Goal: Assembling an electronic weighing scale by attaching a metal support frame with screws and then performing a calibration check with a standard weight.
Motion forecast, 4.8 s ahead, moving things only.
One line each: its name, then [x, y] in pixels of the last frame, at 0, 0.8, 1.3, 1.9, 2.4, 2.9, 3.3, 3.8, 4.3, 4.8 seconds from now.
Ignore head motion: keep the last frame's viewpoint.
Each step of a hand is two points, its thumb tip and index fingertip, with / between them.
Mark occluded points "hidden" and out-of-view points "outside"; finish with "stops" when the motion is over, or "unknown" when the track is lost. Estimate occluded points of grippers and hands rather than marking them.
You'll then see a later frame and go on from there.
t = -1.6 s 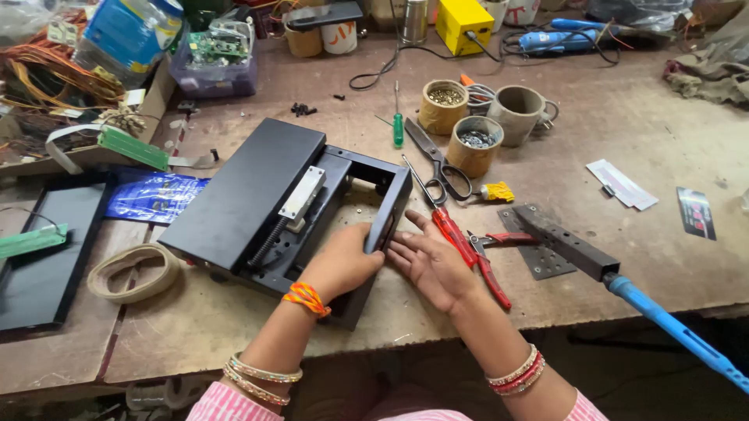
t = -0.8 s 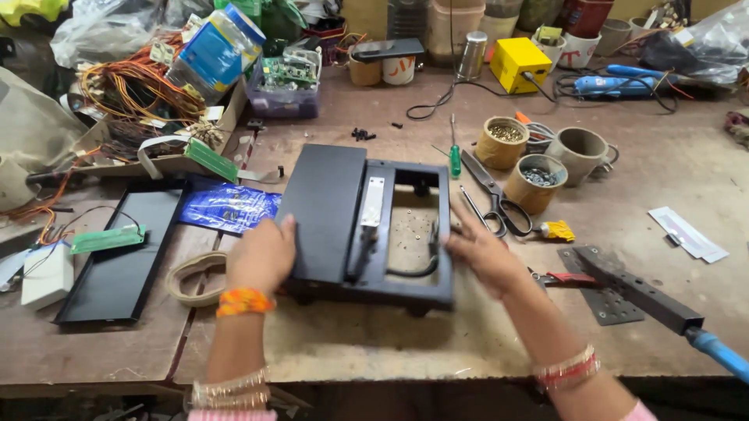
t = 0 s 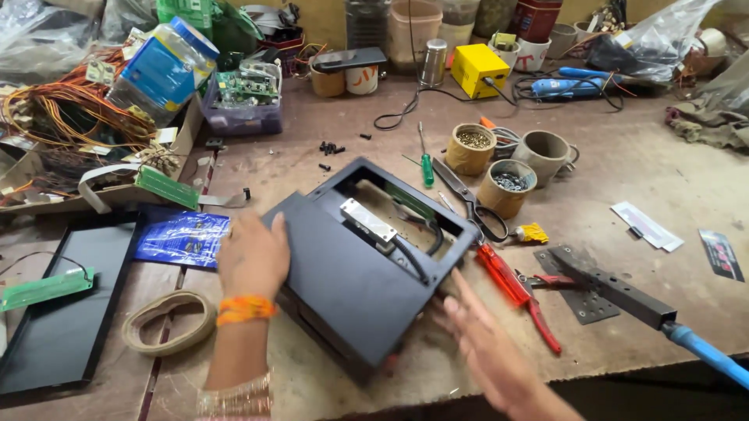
black weighing scale base: [363, 267] [385, 271] stops
blue plastic packet: [185, 240] [185, 240] [185, 240] [185, 240] [185, 240] [185, 240] [185, 240] [185, 240] [187, 199] [66, 250]
left hand: [280, 217]/[251, 222] [300, 274]/[295, 259] [361, 254]/[344, 214] [424, 293]/[416, 269] [421, 299]/[417, 280] [427, 325]/[413, 321] [420, 305]/[404, 302] [261, 254]/[217, 219] [183, 207]/[176, 185] [224, 261]/[190, 233]
right hand: [455, 306]/[450, 276] [467, 287]/[466, 251] [434, 269]/[445, 268] [505, 293]/[449, 284] [488, 340]/[451, 293] [456, 348]/[443, 315] [472, 347]/[453, 315] [423, 296]/[434, 293] [424, 297]/[431, 299] [434, 307]/[441, 305]

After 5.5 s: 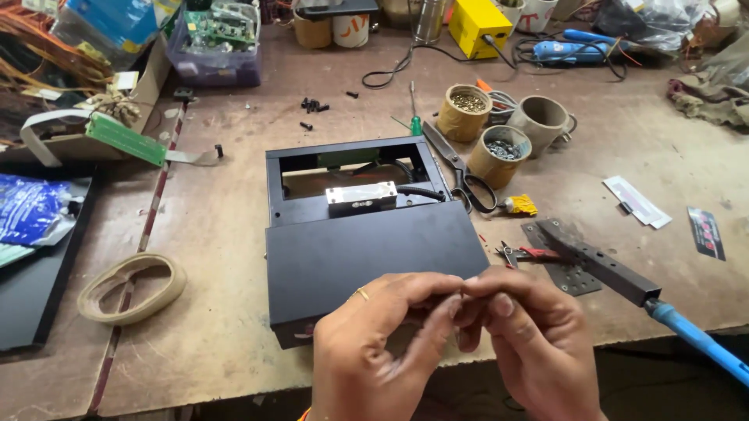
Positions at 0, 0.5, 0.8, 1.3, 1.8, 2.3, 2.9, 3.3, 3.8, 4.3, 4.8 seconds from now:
left hand: [451, 299]/[449, 280] [454, 301]/[451, 277] [451, 301]/[440, 285] [443, 288]/[443, 283] [431, 302]/[436, 295] [455, 372]/[453, 356] [460, 349]/[456, 334] [449, 354]/[445, 335] [450, 347]/[436, 330] [431, 382]/[428, 376] [116, 308]/[64, 314]
right hand: [505, 302]/[473, 287] [489, 298]/[482, 277] [470, 308]/[465, 285] [488, 304]/[466, 286] [501, 299]/[472, 296] [505, 326]/[483, 324] [476, 341]/[485, 331] [479, 343]/[474, 332] [471, 340]/[466, 329] [520, 342]/[506, 326] [519, 325]/[487, 282]

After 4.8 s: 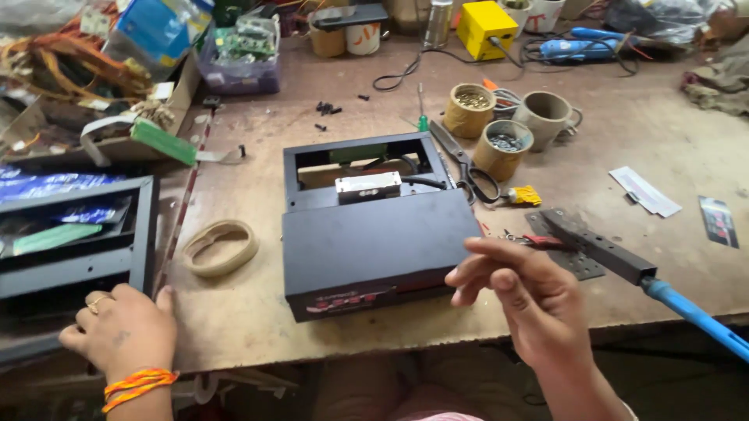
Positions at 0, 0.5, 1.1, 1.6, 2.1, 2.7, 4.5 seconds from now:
black metal support frame: [64, 267] [127, 146] [404, 174] [378, 149] [353, 126] [381, 171] [368, 148]
left hand: [163, 288]/[122, 293] [141, 269]/[119, 251] [276, 162]/[246, 129] [317, 204]/[311, 183] [305, 197]/[292, 177] [322, 218]/[285, 165] [360, 270]/[320, 221]
right hand: [506, 277]/[479, 244] [530, 229]/[494, 212] [526, 176]/[509, 168] [510, 175]/[490, 166] [482, 152]/[461, 137] [472, 205]/[474, 159] [458, 212]/[447, 198]

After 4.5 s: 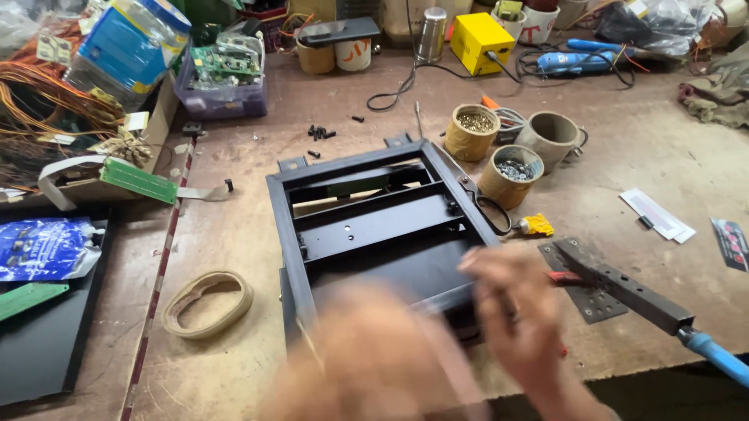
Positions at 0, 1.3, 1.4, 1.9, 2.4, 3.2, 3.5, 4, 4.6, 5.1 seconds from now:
black metal support frame: [380, 228] [391, 219] [389, 220] [386, 221] [388, 226] [388, 227] [390, 236] [378, 345] [394, 238] [375, 229]
small white spacer block: hidden hidden hidden hidden hidden [441, 60] [441, 60] [448, 113] [457, 184] [453, 243]
left hand: [377, 398]/[323, 334] [319, 270]/[284, 206] [315, 267]/[276, 212] [316, 269]/[285, 211] [317, 270]/[288, 216] [318, 262]/[286, 213] [317, 277]/[281, 223] [283, 343]/[238, 292] [320, 277]/[266, 215] [317, 273]/[270, 201]
right hand: [483, 281]/[470, 265] [479, 258]/[476, 204] [485, 249]/[498, 196] [484, 258]/[491, 201] [483, 257]/[481, 209] [490, 240]/[480, 209] [483, 142]/[470, 132] [396, 114]/[398, 104] [450, 211]/[444, 185] [462, 259]/[448, 224]

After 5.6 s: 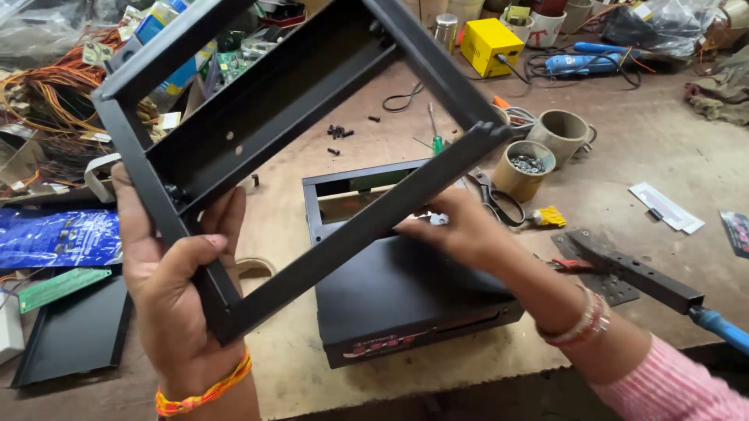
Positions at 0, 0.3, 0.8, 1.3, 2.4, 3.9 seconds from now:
black metal support frame: [281, 123] [301, 115] [318, 116] [400, 203] [396, 154] [400, 184]
small white spacer block: [422, 225] [403, 220] [373, 211] [373, 211] [373, 211] hidden
left hand: [221, 245]/[128, 157] [244, 229]/[158, 154] [263, 233]/[177, 149] [329, 261]/[288, 182] [318, 194]/[319, 176] [327, 207]/[323, 181]
right hand: [401, 228]/[391, 204] [379, 234]/[367, 206] [656, 45]/[659, 35] [508, 186]/[487, 145] [517, 122]/[468, 110] [499, 154]/[467, 149]

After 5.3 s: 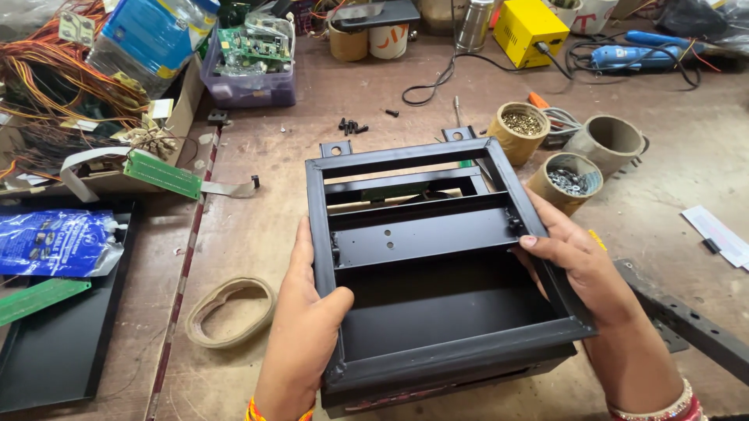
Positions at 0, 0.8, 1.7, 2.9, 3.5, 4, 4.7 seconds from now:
black metal support frame: [427, 242] [429, 246] [431, 258] [436, 256] [429, 252] [461, 228] [458, 235]
left hand: [347, 297]/[314, 211] [347, 298]/[314, 214] [345, 290]/[308, 223] [340, 269]/[347, 226] [326, 254]/[319, 244] [285, 257]/[339, 285] [279, 264]/[331, 290]
right hand: [526, 242]/[507, 187] [527, 248]/[510, 188] [531, 259]/[506, 196] [538, 250]/[514, 199] [537, 250]/[529, 185] [406, 288]/[405, 241] [402, 283]/[395, 254]

